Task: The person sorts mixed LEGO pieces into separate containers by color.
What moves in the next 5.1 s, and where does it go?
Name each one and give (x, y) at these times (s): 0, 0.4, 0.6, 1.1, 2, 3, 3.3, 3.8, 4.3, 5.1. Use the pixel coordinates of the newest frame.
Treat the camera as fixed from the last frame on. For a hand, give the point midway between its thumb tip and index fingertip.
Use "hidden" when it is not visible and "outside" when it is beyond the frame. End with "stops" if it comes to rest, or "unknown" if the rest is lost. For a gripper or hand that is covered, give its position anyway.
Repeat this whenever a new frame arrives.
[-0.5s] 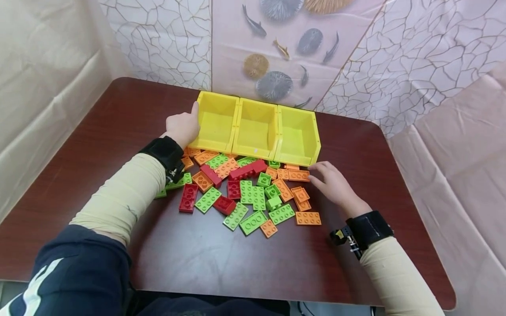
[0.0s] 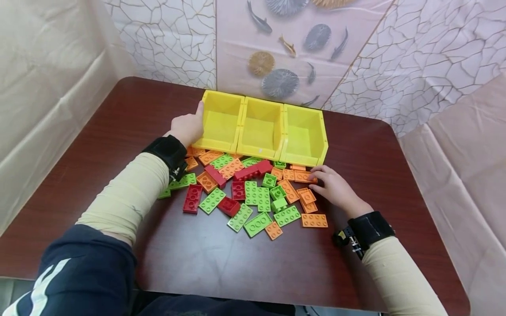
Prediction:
orange rectangular LEGO plate: (305, 176) (306, 179) (308, 172) (303, 149) (298, 149) stops
right hand: (313, 184) (316, 185) (317, 178) (312, 156) (304, 153) (300, 156) (298, 154) (300, 155) (313, 187) (319, 221)

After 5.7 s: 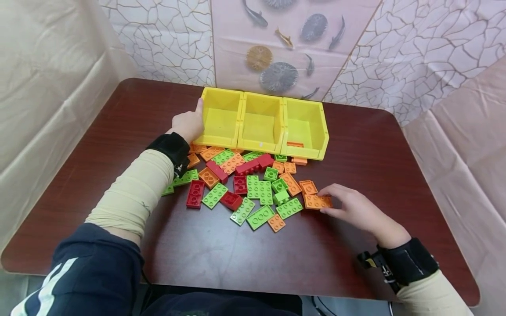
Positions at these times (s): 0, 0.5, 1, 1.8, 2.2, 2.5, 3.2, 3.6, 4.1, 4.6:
orange rectangular LEGO plate: (318, 202) (309, 165) (301, 147) (296, 144) stops
orange rectangular LEGO plate: (290, 183) (290, 183) (290, 183) (290, 183) (290, 183) (290, 183) (290, 183) (290, 182) (290, 182) (295, 173)
right hand: (323, 204) (315, 168) (308, 149) (301, 143) (297, 144) (298, 145) (297, 176) (295, 187) (293, 185) (298, 174)

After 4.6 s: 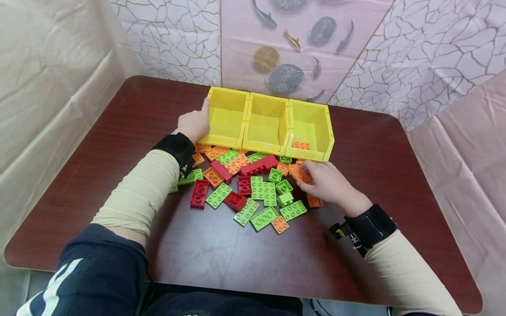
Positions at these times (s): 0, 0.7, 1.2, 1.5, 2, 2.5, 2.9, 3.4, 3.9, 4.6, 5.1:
orange rectangular LEGO plate: (300, 175) (305, 136) (300, 137) stops
orange rectangular LEGO plate: (237, 163) (237, 163) (237, 163) (237, 163) (237, 163) (237, 163) (237, 163) (237, 163) (234, 165) (230, 165) (248, 154)
right hand: (304, 176) (311, 142) (306, 139) (304, 139) (303, 140) (301, 141) (300, 148) (281, 150) (238, 166) (236, 168) (250, 155)

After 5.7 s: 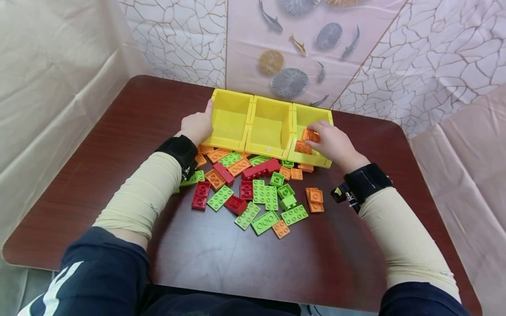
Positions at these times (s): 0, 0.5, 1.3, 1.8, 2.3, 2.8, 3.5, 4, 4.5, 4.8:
small square orange LEGO plate: (315, 195) (315, 195) (315, 195) (315, 195) (315, 195) (316, 193) (317, 173) (321, 144) (316, 147) (315, 150)
right hand: (311, 138) (302, 139) (302, 142) (304, 139) (312, 164) (315, 192) (318, 174) (322, 147) (321, 151) (321, 152)

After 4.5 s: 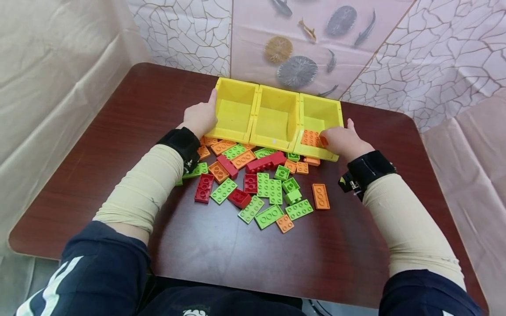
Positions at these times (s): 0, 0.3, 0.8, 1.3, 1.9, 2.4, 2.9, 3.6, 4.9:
small square orange LEGO plate: (302, 168) (302, 168) (302, 168) (302, 168) (302, 167) (307, 167) (325, 157) (328, 141) (329, 147)
right hand: (329, 145) (329, 146) (329, 147) (320, 151) (304, 171) (309, 171) (327, 161) (332, 147) (328, 177)

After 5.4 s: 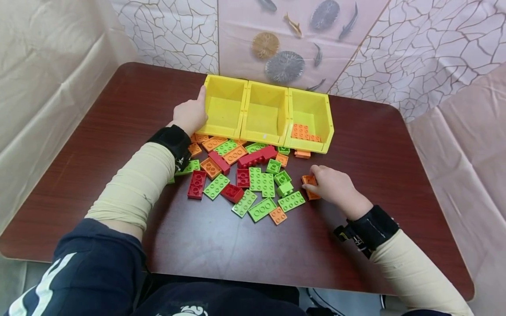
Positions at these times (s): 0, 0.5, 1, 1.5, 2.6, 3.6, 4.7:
orange rectangular LEGO plate: (311, 185) (315, 165) (311, 132) (301, 117) (296, 123) stops
right hand: (313, 182) (318, 167) (315, 135) (304, 120) (297, 124) (285, 185) (281, 218)

